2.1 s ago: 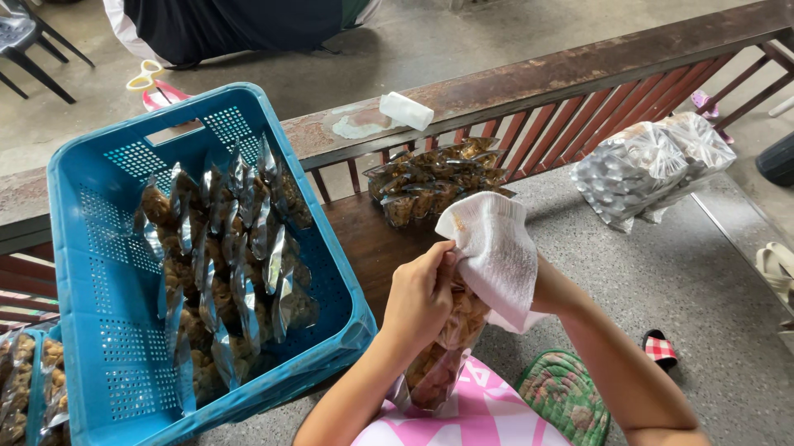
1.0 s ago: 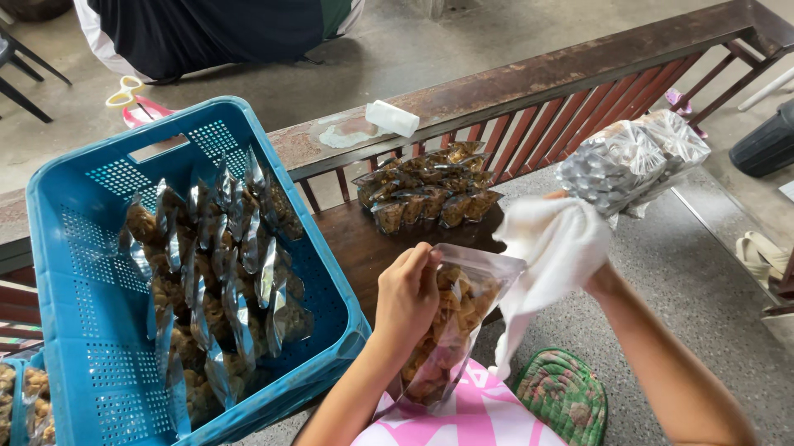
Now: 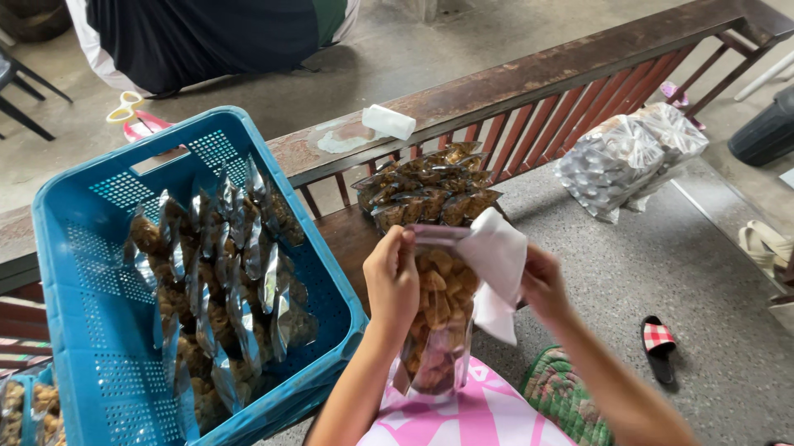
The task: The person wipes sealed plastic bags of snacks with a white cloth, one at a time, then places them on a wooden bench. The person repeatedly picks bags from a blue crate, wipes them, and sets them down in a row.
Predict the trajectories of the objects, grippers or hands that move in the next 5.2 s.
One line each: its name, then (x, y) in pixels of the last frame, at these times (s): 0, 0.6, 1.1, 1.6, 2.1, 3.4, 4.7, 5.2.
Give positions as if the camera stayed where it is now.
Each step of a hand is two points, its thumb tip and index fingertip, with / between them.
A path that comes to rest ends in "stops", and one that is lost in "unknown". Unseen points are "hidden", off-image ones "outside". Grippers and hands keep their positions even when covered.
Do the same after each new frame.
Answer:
white cloth: (496, 266) (467, 273) (480, 227) (478, 234) (475, 287) (468, 285) (482, 267) (416, 297)
sealed snack bag: (437, 312) (443, 243) (451, 244) (441, 235) (412, 209) (427, 240) (426, 222) (426, 222)
left hand: (410, 239)/(412, 244) (459, 219)/(439, 190) (456, 267)/(444, 213) (445, 256)/(434, 211) (379, 204)/(411, 190) (409, 227)/(412, 221) (470, 263)/(467, 261) (361, 251)/(353, 229)
right hand: (505, 260)/(499, 262) (503, 273)/(478, 268) (442, 238)/(466, 192) (441, 238)/(459, 199) (465, 259)/(467, 236) (465, 289)/(464, 259) (493, 255)/(494, 247) (441, 261)/(435, 246)

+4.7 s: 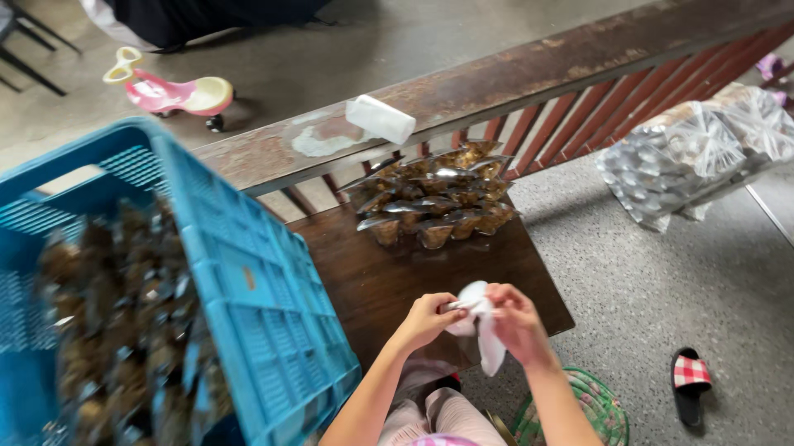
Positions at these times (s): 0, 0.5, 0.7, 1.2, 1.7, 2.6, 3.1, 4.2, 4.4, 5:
white cloth: (480, 320) (354, 439) (379, 438) outside outside (497, 441) (458, 417) (512, 407) (436, 388) (496, 407)
sealed snack bag: hidden (47, 347) (47, 347) (135, 310) hidden outside outside outside outside outside
left hand: (466, 313)/(464, 306) (279, 367)/(272, 333) (215, 304)/(208, 284) (155, 240)/(155, 261) (213, 374)/(225, 344) (444, 419)/(439, 386) (400, 399)/(411, 386) (412, 401)/(411, 398) (411, 398)/(414, 389) (387, 327)/(394, 328)
right hand: (494, 308)/(496, 298) (395, 384)/(388, 359) (338, 374)/(336, 352) (379, 428)/(383, 406) outside (465, 417)/(477, 408) (436, 445)/(425, 400) (473, 432)/(462, 379) (449, 408)/(424, 362) (471, 385)/(451, 357)

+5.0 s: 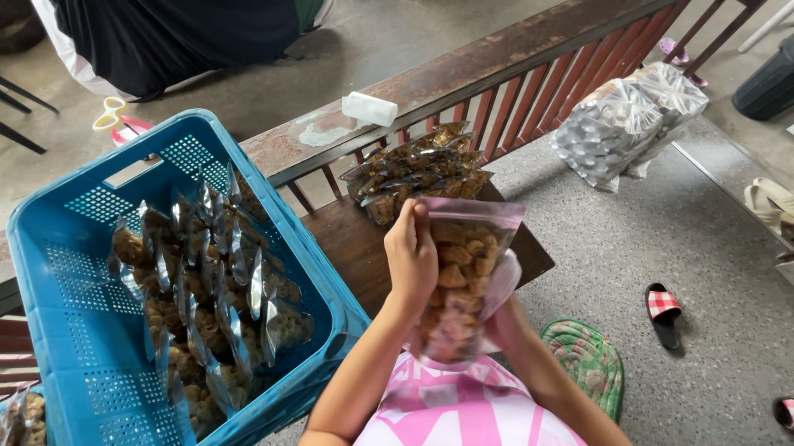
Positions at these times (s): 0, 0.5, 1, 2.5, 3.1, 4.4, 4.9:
white cloth: (501, 282) (479, 249) (445, 244) (482, 250) (437, 289) (460, 254) (414, 290)
sealed snack bag: (459, 279) (442, 273) (393, 212) (463, 234) (410, 227) (402, 221) (402, 221)
left hand: (420, 208)/(424, 210) (431, 223)/(449, 209) (397, 262)/(400, 220) (467, 251)/(449, 199) (404, 205)/(399, 193) (460, 257)/(453, 235) (337, 274)/(342, 253)
right hand: (481, 268)/(463, 259) (465, 293)/(457, 268) (428, 279)/(431, 255) (454, 252)/(461, 216) (452, 271)/(451, 267) (458, 248)/(452, 245) (447, 264)/(434, 255)

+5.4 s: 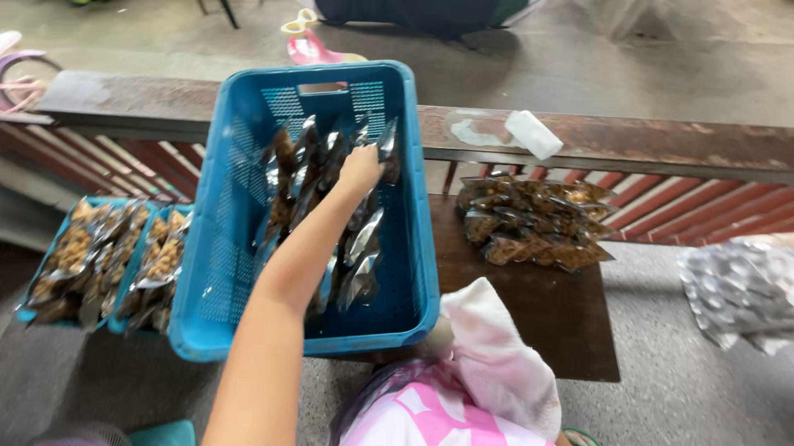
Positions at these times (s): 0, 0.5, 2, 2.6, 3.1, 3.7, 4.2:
white cloth: (499, 357) (577, 409) (645, 347) (640, 352) (633, 347) (604, 354) (657, 376)
sealed snack bag: (388, 151) (399, 141) (538, 394) (540, 385) (537, 385) (524, 397) (547, 370)
left hand: (383, 163)/(375, 157) (400, 107)/(389, 111) (600, 317)/(613, 307) (591, 301)/(603, 309) (593, 310)/(605, 311) (577, 325)/(594, 308) (565, 290)/(577, 283)
right hand: (467, 348)/(473, 336) (535, 395)/(552, 386) (588, 358)/(610, 319) (592, 370)/(602, 328) (598, 359)/(605, 321) (588, 343)/(586, 305) (640, 372)/(646, 333)

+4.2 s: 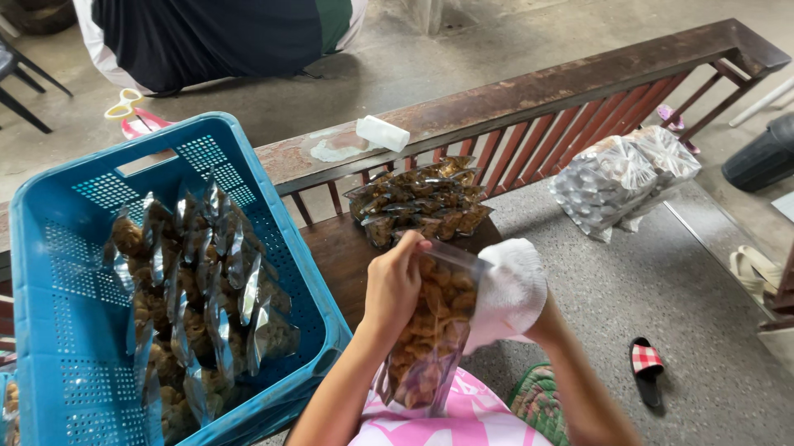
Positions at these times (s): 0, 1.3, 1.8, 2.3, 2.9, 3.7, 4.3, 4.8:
white cloth: (506, 291) (467, 281) (463, 318) (458, 303) (481, 315) (434, 298) (424, 293) (420, 283)
sealed snack bag: (432, 328) (433, 287) (441, 265) (420, 230) (436, 242) (409, 236) (414, 242) (391, 251)
left hand: (415, 252)/(419, 242) (448, 271)/(440, 234) (478, 305)/(438, 241) (436, 264)/(410, 223) (405, 221)/(406, 215) (399, 233)/(388, 216) (403, 250)/(394, 230) (394, 255)/(378, 239)
right hand: (492, 294)/(488, 259) (437, 277)/(446, 252) (467, 276)/(446, 249) (415, 272)/(426, 252) (467, 295)/(469, 270) (421, 299)/(419, 276) (411, 295)/(407, 283) (404, 276)/(406, 263)

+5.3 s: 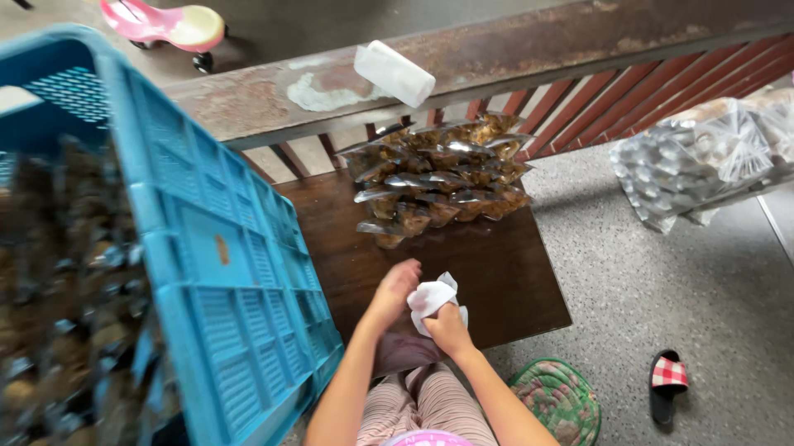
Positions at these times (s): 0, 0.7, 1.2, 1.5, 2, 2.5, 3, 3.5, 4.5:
white cloth: (434, 301) (383, 406) outside outside outside outside outside outside outside
sealed snack bag: (153, 178) (153, 178) (153, 178) (153, 178) (160, 169) outside outside outside outside
left hand: (414, 268)/(419, 258) (217, 389)/(195, 324) (210, 265)/(194, 246) (173, 195)/(142, 187) (135, 165)/(145, 170) outside (271, 425)/(284, 393) outside/(391, 424) outside
right hand: (423, 315)/(424, 294) (428, 417)/(410, 400) (396, 438)/(385, 410) outside/(382, 416) outside/(387, 417) outside/(391, 410) outside/(382, 397) outside/(450, 432) outside

